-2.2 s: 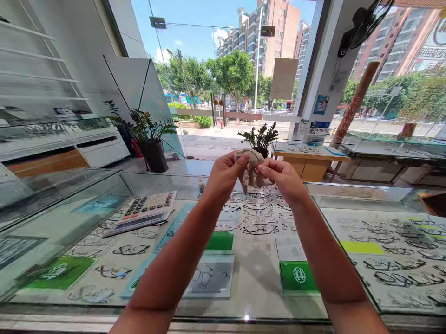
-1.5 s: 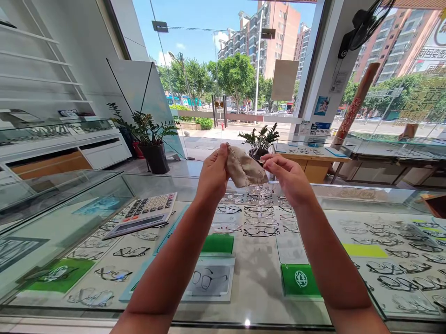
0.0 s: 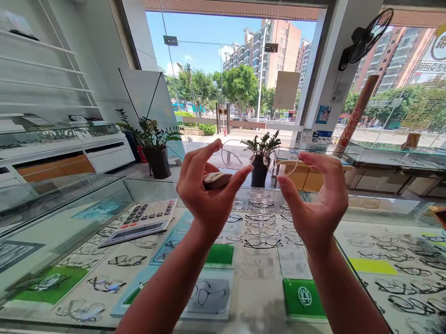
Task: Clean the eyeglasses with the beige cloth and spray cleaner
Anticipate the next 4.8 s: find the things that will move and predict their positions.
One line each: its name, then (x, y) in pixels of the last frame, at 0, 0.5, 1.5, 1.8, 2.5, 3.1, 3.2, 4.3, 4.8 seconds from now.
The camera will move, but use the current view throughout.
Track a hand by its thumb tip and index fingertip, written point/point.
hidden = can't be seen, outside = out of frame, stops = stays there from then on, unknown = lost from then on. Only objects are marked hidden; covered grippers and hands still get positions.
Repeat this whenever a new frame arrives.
beige cleaning cloth: (217, 179) (219, 179) (225, 176) (224, 176) (230, 176) (229, 176) stops
thin metal-framed eyeglasses: (261, 158) (261, 158) (264, 155) (263, 156) (269, 160) (269, 160) (265, 158) (261, 157) (261, 157)
left hand: (250, 166)/(223, 144) (251, 166)/(227, 145) (251, 163)/(236, 148) (250, 163)/(235, 147) (255, 166)/(239, 152) (255, 166)/(239, 152) (253, 165)/(237, 151) stops

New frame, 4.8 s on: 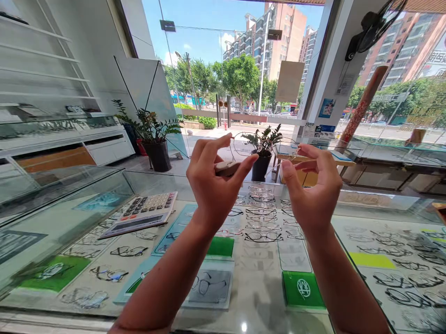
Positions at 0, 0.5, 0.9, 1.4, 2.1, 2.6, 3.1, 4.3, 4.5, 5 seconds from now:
beige cleaning cloth: (226, 168) (227, 169) (228, 171) (234, 171) (226, 167) (231, 170) (233, 170) (241, 206) (239, 204) (184, 156)
thin metal-framed eyeglasses: (264, 148) (265, 149) (265, 149) (273, 149) (263, 144) (263, 146) (265, 147) (275, 162) (274, 158) (239, 204)
left hand: (254, 156)/(237, 138) (256, 158)/(237, 139) (257, 162)/(236, 137) (258, 156)/(242, 137) (253, 155)/(227, 136) (257, 161)/(230, 140) (261, 161)/(234, 140) (270, 161)/(268, 177) (268, 161)/(266, 176) (209, 148)/(196, 150)
right hand: (288, 164)/(297, 149) (288, 164)/(297, 149) (285, 165)/(294, 148) (284, 168)/(304, 148) (295, 165)/(301, 143) (305, 153)/(297, 149) (305, 153)/(301, 148) (273, 172)/(272, 171) (274, 171)/(274, 171) (236, 204)/(236, 208)

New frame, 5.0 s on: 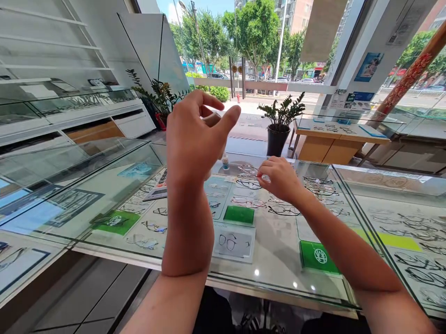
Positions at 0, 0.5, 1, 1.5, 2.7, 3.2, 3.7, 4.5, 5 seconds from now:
beige cleaning cloth: (211, 121) (214, 120) (218, 121) (219, 122) (263, 195) (262, 190) (261, 185) (269, 199) (272, 205)
thin metal-framed eyeglasses: (262, 177) (248, 178) (246, 173) (246, 173) hidden hidden hidden hidden hidden
black round-framed eyeglasses: hidden hidden hidden hidden (289, 162) (273, 169) (273, 151) (292, 178) (293, 183)
left hand: (239, 111)/(223, 113) (241, 110)/(227, 116) (244, 115)/(232, 117) (245, 116)/(233, 118) (289, 161)/(279, 169) (274, 175)/(266, 179) (271, 157)/(268, 161) (283, 187)/(289, 184) (288, 180)/(286, 183)
right hand: (260, 177)/(259, 181) (252, 192)/(252, 197) (249, 190)/(253, 194) (251, 188)/(250, 188) (301, 191)/(284, 173) unknown

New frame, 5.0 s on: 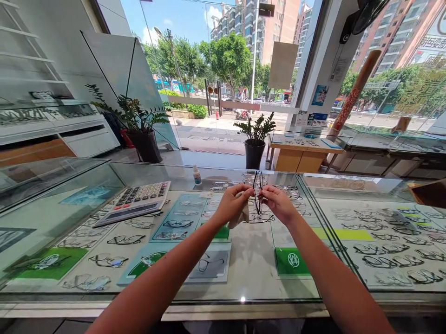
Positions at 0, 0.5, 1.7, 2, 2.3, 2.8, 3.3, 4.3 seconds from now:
beige cleaning cloth: (240, 215) (239, 211) (228, 208) (228, 206) (229, 203) (248, 220) (273, 261) (271, 257)
black round-framed eyeglasses: (258, 192) (257, 185) (251, 187) (251, 187) (252, 188) (281, 177) stops
left hand: (253, 190)/(253, 193) (248, 185)/(245, 192) (245, 190)/(247, 196) (244, 190)/(244, 194) (243, 184)/(245, 188) (258, 207)/(260, 197) (274, 252)/(274, 224) (256, 241)/(252, 241)
right hand: (263, 191)/(262, 193) (274, 182)/(274, 182) (260, 198)/(255, 200) (258, 201)/(254, 203) (256, 201)/(254, 204) (278, 181)/(277, 184) stops

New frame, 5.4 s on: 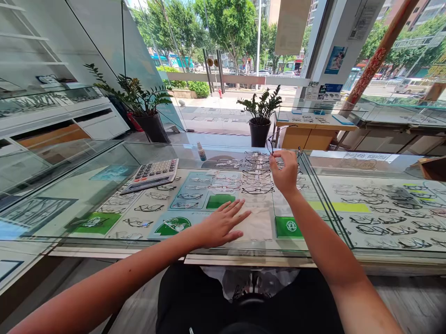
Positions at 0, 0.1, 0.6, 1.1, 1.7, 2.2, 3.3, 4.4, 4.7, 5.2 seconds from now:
black round-framed eyeglasses: (275, 152) (275, 152) (275, 150) (277, 153) (276, 155) (263, 125) (252, 134) (262, 130) (264, 130) (283, 126)
small spray bottle: (201, 152) (201, 152) (201, 152) (201, 152) (197, 139) (209, 116) (229, 131) (199, 147) (196, 149) (197, 149)
left hand: (243, 235)/(251, 213) (244, 237)/(252, 212) (257, 279)/(282, 242) (212, 149)/(192, 135) (208, 137)/(204, 140) (189, 79)/(215, 129) (245, 125)/(226, 144) unknown
right hand: (272, 156)/(271, 159) (272, 156)/(272, 160) (272, 157)/(271, 160) (274, 156)/(273, 159) (272, 157)/(271, 159) (254, 124)/(256, 128) (256, 124)/(258, 130) (266, 120)/(266, 124) (267, 120)/(266, 123) (289, 119)/(285, 122)

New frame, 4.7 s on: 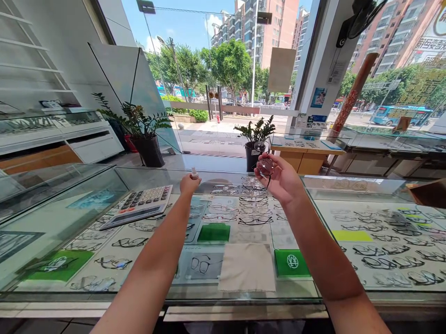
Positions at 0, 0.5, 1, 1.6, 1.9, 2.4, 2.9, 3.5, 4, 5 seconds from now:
beige cleaning cloth: (247, 267) (247, 267) (247, 267) (252, 269) (256, 263) (256, 191) (253, 179) (261, 190) (264, 185) (260, 177)
black round-framed eyeglasses: (264, 162) (283, 159) (297, 200) (302, 206) (297, 195) (296, 147) (270, 157) (272, 154) (270, 153) (267, 156)
left hand: (202, 180)/(197, 179) (223, 171)/(223, 168) (264, 260)/(264, 242) (266, 258)/(262, 245) (270, 246)/(259, 238) (254, 173)/(246, 171) (256, 161)/(244, 164) (269, 169)/(257, 162) (277, 173)/(274, 172) (275, 170)/(270, 169)
right hand: (267, 153)/(267, 156) (287, 153)/(285, 156) (305, 196)/(305, 198) (311, 203)/(310, 204) (304, 190)/(303, 191) (302, 143)/(296, 147) (276, 151)/(272, 155) (270, 153)/(268, 157) (272, 153)/(267, 158) (270, 153)/(263, 156)

